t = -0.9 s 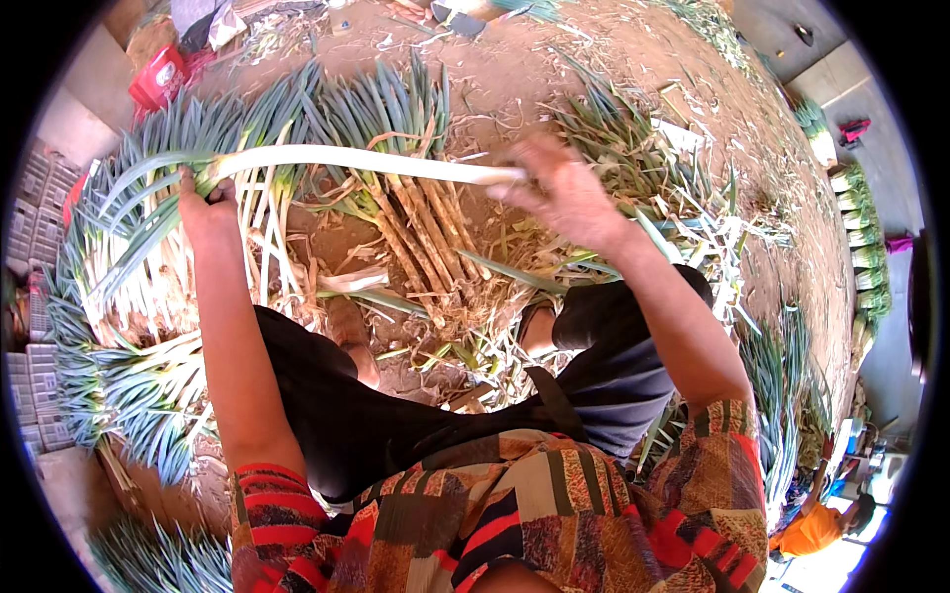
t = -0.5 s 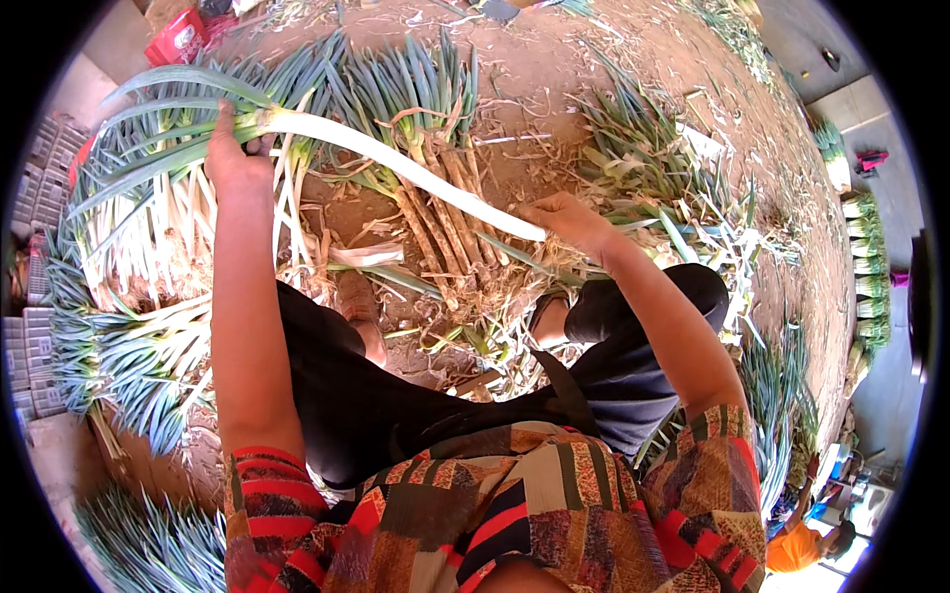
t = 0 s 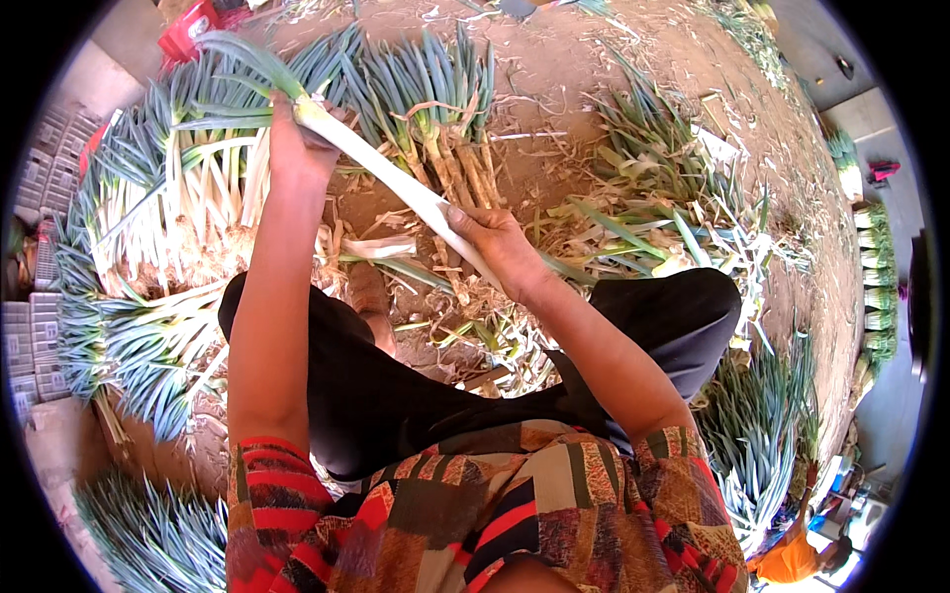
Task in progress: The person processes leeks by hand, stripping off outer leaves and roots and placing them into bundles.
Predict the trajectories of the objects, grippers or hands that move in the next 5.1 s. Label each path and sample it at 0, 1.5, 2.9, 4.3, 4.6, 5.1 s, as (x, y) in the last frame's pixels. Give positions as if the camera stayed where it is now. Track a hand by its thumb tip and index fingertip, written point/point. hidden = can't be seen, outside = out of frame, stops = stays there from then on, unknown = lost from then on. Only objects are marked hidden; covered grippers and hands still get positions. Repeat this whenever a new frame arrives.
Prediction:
peeled white leek with roots: (356, 148) (274, 160) (259, 219) (342, 221) (369, 212) (384, 203)
leek with long green leaves: hidden hidden (418, 182) (385, 215) (401, 208) (425, 148)
left hand: (273, 95)/(310, 96) (139, 138)/(186, 137) (222, 140)/(240, 151) (317, 112)/(325, 116) (345, 113)/(339, 111) (328, 114)/(331, 106)
right hand: (451, 212)/(436, 232) (674, 200)/(692, 191) (431, 211)/(421, 217) (441, 294)/(444, 284) (392, 159)/(388, 165) (657, 165)/(656, 172)

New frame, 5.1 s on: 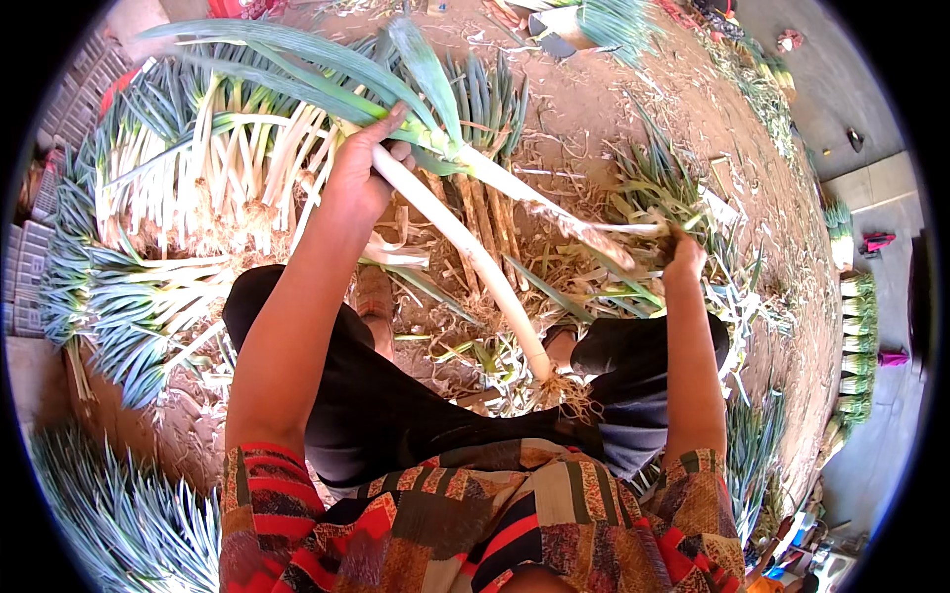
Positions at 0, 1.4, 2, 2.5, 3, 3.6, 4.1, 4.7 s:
peeled white leek with roots: (433, 211) (416, 216) (392, 218) (410, 228) (363, 192) (334, 207) (312, 165) (325, 186)
leek with long green leaves: (482, 168) (495, 154) (456, 150) (445, 169) (440, 133) (403, 152) (351, 139) (354, 162)
strip of outer leek skin: hidden (628, 213) (479, 204) (437, 195) (621, 216) (681, 256) hidden hidden
left hand: (401, 112)/(401, 105) (400, 88)/(402, 96) (400, 76)/(416, 89) (408, 89)/(436, 100) (307, 72)/(367, 79) (249, 102)/(283, 104) (226, 95)/(262, 90) (294, 88)/(303, 97)
right hand: (671, 219)/(668, 225) (679, 208)/(673, 210) (472, 179)/(467, 181) (468, 173)/(449, 182) (645, 182)/(633, 181) (757, 278)/(751, 285) (695, 248)/(700, 247) (487, 260)/(485, 229)

